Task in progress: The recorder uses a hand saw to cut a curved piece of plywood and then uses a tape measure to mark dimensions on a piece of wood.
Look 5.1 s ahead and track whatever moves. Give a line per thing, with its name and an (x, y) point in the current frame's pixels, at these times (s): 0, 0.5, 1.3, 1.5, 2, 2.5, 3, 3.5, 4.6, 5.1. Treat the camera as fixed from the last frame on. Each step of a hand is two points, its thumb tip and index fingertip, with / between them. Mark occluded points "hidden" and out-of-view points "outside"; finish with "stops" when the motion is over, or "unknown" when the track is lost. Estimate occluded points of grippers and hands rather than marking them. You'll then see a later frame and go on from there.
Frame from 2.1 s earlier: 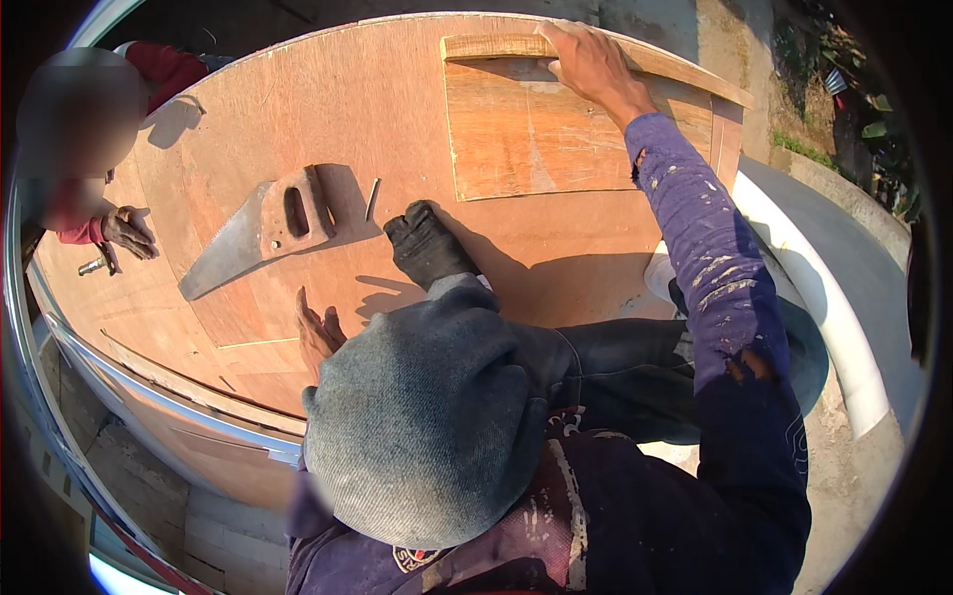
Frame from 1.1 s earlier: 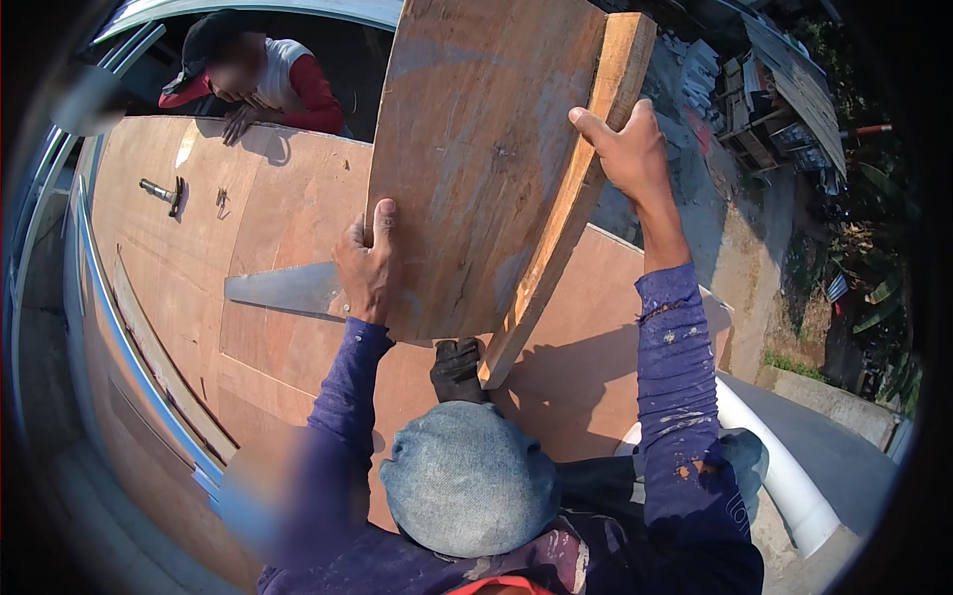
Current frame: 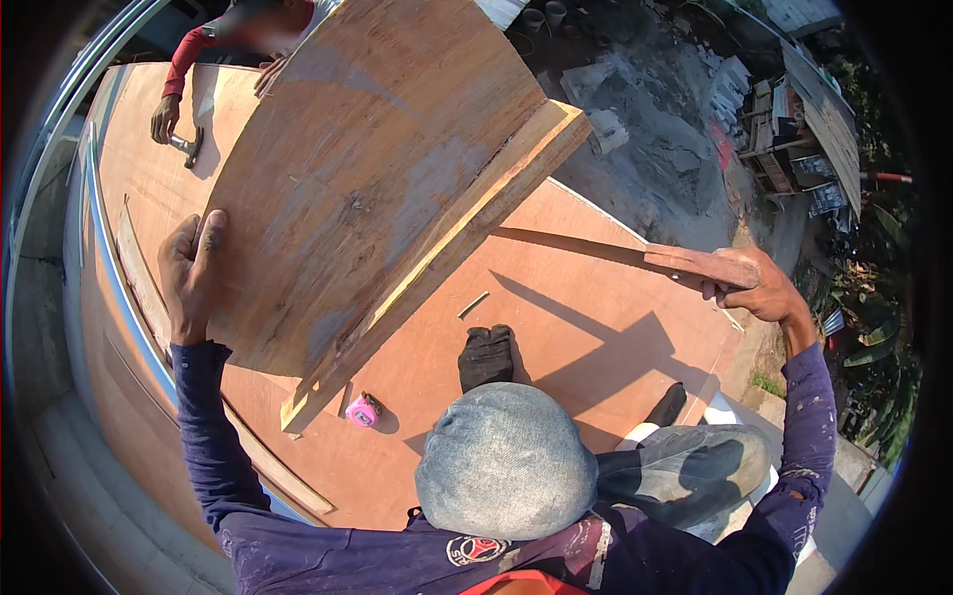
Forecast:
plywood panel with attached wooden batten: (380, 201) (481, 210) (480, 211) (484, 208) (478, 221) (482, 221) (482, 222) (485, 220) (492, 216) (481, 215)
rusty hand saw with wooden handle: (633, 257) (781, 260) (610, 87) (590, 95) (569, 121) (561, 116) (567, 92) (566, 112) (542, 96) (570, 96)
left hand: (215, 211)/(202, 256) (410, 161)/(388, 186) (417, 200)/(399, 166) (418, 203)/(400, 168) (500, 117)/(483, 130) (497, 115)/(472, 134) (482, 126)/(468, 136) (500, 120)/(473, 137) (510, 119)/(483, 140) (509, 131)/(476, 138)
right hand: (723, 308)/(705, 282) (815, 378)/(818, 342) (672, 136)/(663, 136) (647, 154)/(641, 157) (605, 179)/(603, 178) (591, 185)/(593, 174) (623, 199)/(635, 181) (605, 177)/(603, 159) (581, 149)/(579, 137) (636, 176)/(633, 148)

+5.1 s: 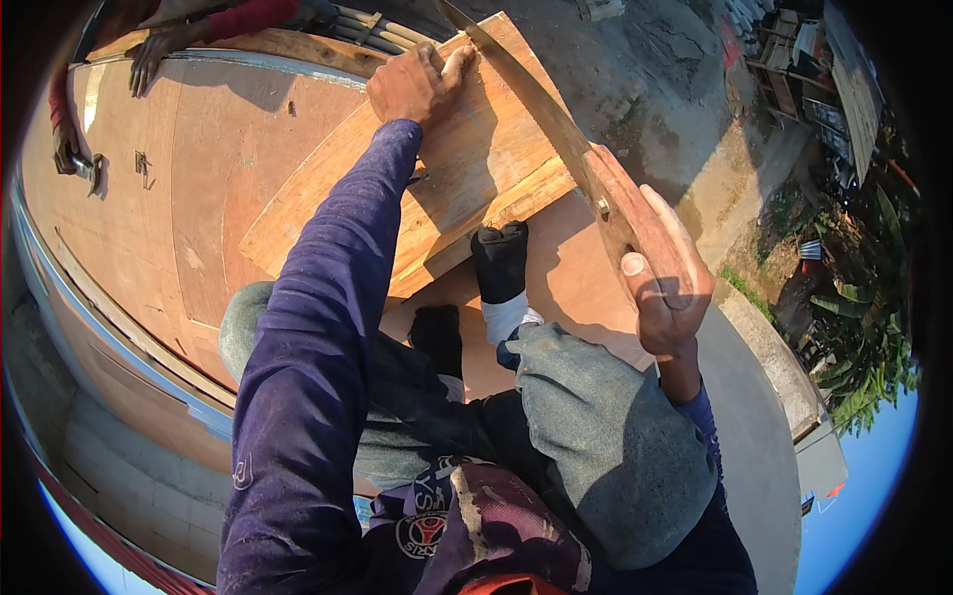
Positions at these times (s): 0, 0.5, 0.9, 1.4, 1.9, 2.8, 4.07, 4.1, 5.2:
plywood panel with attached wooden batten: (432, 168) (432, 169) (445, 166) (445, 169) (450, 168) (451, 165) (439, 176) (438, 177) (450, 168)
rusty hand saw with wooden handle: (566, 137) (561, 133) (533, 75) (525, 50) (524, 49) (529, 50) (593, 179) (581, 162) (551, 100)
left hand: (472, 58)/(427, 60) (471, 54)/(430, 62) (489, 59)/(448, 64) (495, 62)/(457, 59) (492, 56)/(454, 52) (501, 51)/(460, 57) (480, 60)/(440, 67) (482, 59)/(440, 68) (466, 52)/(454, 51)
right hand: (631, 258)/(644, 189) (627, 245)/(638, 182) (581, 156)/(596, 102) (572, 131)/(591, 82) (567, 121)/(581, 75) (584, 128)/(602, 85) (657, 282)/(668, 220) (650, 275)/(660, 212) (597, 168)/(607, 118)

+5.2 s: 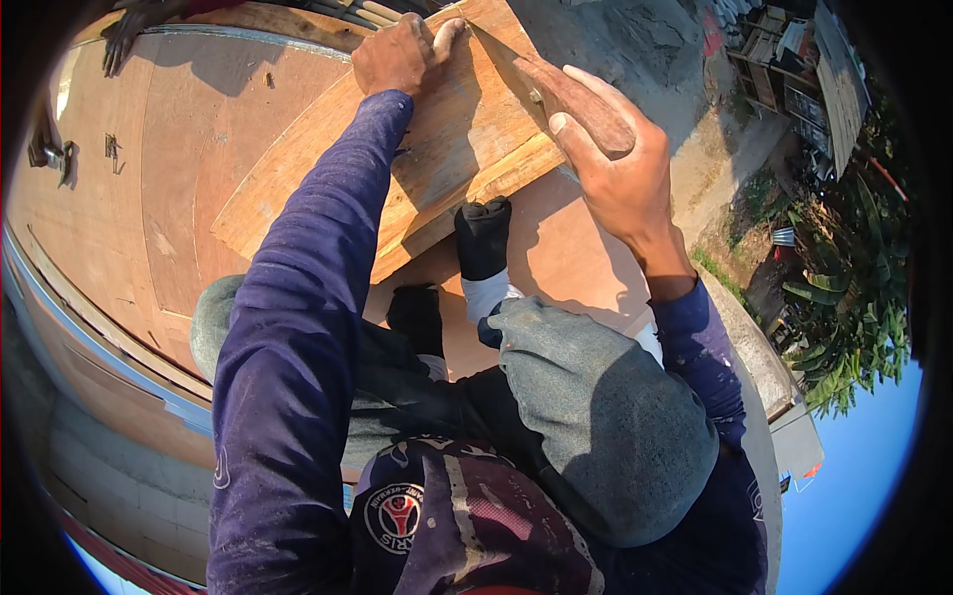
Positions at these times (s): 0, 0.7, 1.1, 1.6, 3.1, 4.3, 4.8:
rusty hand saw with wooden handle: (518, 74) (562, 139) (538, 117) (552, 134) (570, 135) (520, 106) (541, 85)
left hand: (428, 31)/(415, 32) (428, 35)/(395, 45) (403, 40)/(395, 38) (402, 45)/(385, 49) (417, 32)/(394, 41) (442, 32)/(396, 37) (415, 35)/(390, 43)
right hand: (566, 138)/(575, 90) (650, 249)/(647, 192) (598, 188)/(605, 132) (629, 214)/(629, 153) (658, 180)/(648, 126) (520, 65)/(548, 51) (561, 24)/(588, 26)

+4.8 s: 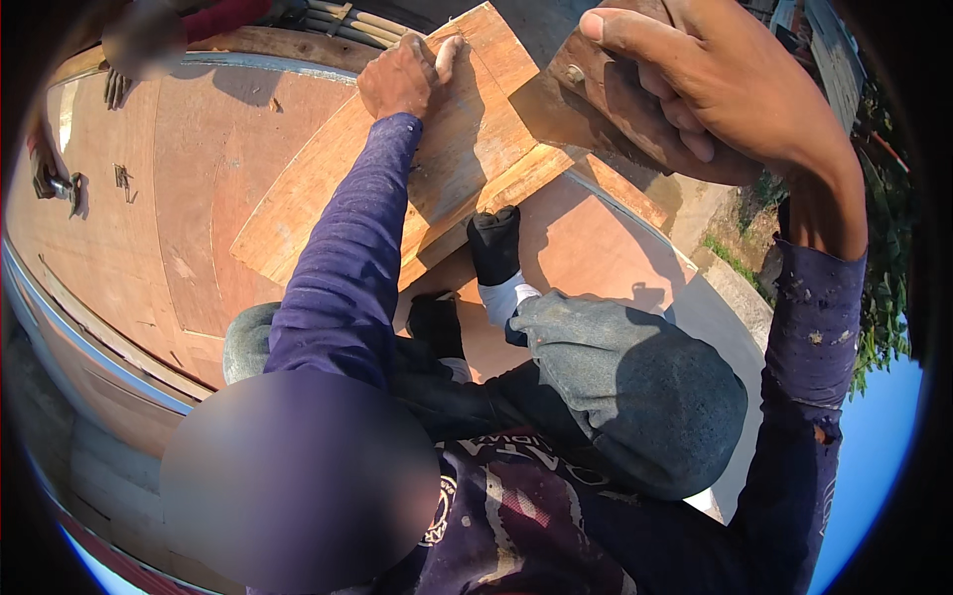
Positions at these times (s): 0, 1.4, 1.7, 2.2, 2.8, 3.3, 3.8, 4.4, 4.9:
plywood panel with attached wooden batten: (427, 162) (492, 114) (545, 92) (430, 146) (401, 168) (406, 172) (408, 172) (449, 125) (490, 192)
rusty hand saw with wooden handle: (563, 104) (531, 91) (553, 112) (556, 109) (563, 124) hidden hidden (589, 177) (582, 167)
left hand: (436, 47)/(412, 54) (483, 101)/(495, 60) (506, 137)/(520, 93) (527, 128)/(528, 112) (531, 136)/(536, 112) (531, 155)/(539, 123) (535, 166)/(539, 123) (660, 134)/(648, 61) (675, 123)/(641, 124)
right hand: (581, 46)/(606, 45) (573, 190)/(587, 143) (590, 184)/(607, 143) (597, 182)/(607, 144) (604, 203)/(611, 154) unknown

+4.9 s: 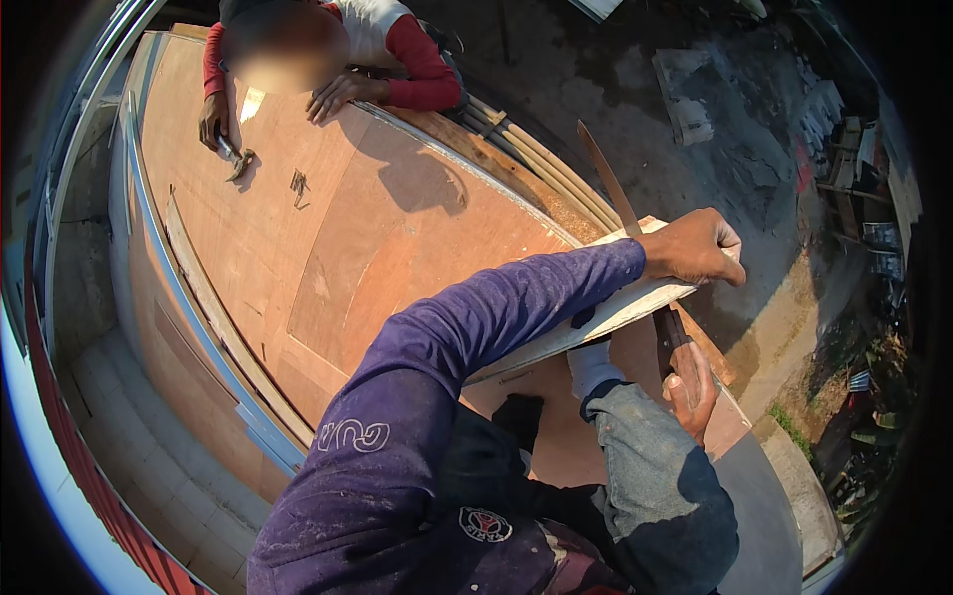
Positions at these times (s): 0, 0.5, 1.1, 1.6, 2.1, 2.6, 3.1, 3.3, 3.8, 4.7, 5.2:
plywood panel with attached wooden batten: (596, 318) (594, 320) (586, 321) (580, 320) (577, 324) (586, 297) (569, 301) (573, 295) (587, 300) (567, 322) (574, 312)
rusty hand saw with wooden handle: (666, 312) (665, 315) (664, 314) (663, 310) (661, 311) (658, 292) (655, 295) (663, 306) (646, 303) (664, 294) (665, 284)
left hand: (737, 282)/(713, 282) (733, 279)/(715, 278) (719, 285)/(718, 265) (715, 274)/(718, 256) (713, 272)/(715, 255) (694, 242)/(696, 233) (678, 228)/(682, 226) (678, 215)/(682, 213) (692, 243)/(690, 233) (641, 253)/(655, 235) (645, 247)/(654, 227)
right hand: (674, 381)/(687, 347) (675, 382)/(686, 348) (648, 361)/(663, 327) (636, 348)/(649, 313) (639, 350)/(652, 314) (669, 368)/(685, 326) (659, 367)/(674, 324) (666, 375)/(678, 335) (649, 388)/(668, 347) (644, 364)/(668, 328) (661, 347)/(675, 312)

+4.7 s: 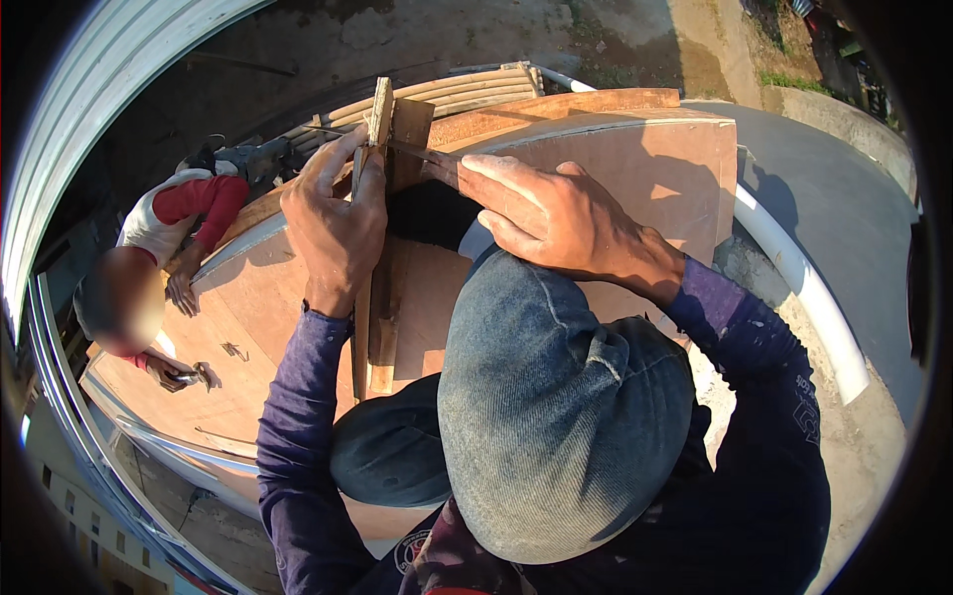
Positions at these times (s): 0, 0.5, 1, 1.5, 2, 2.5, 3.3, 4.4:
plywood panel with attached wooden batten: (380, 275) (383, 258) (397, 189) (398, 173) (380, 233) (378, 254) (395, 274) (402, 252)
rusty hand saw with wooden handle: (424, 156) (414, 150) (473, 154) (431, 151) (461, 151) (445, 152) (498, 164) (706, 265)
left hand: (369, 157)/(366, 129) (366, 150)/(358, 126) (400, 214)/(379, 173) (399, 206)/(380, 168) (352, 115)/(336, 125) (341, 97)/(327, 112) (395, 122)/(377, 116) (391, 142)/(346, 81)
right hand: (487, 222)/(468, 171) (479, 193)/(465, 148) (553, 205)/(534, 164) (525, 189)/(510, 140) (550, 184)/(541, 143) (527, 199)/(507, 150) (561, 204)/(564, 176) (802, 416)/(812, 323)

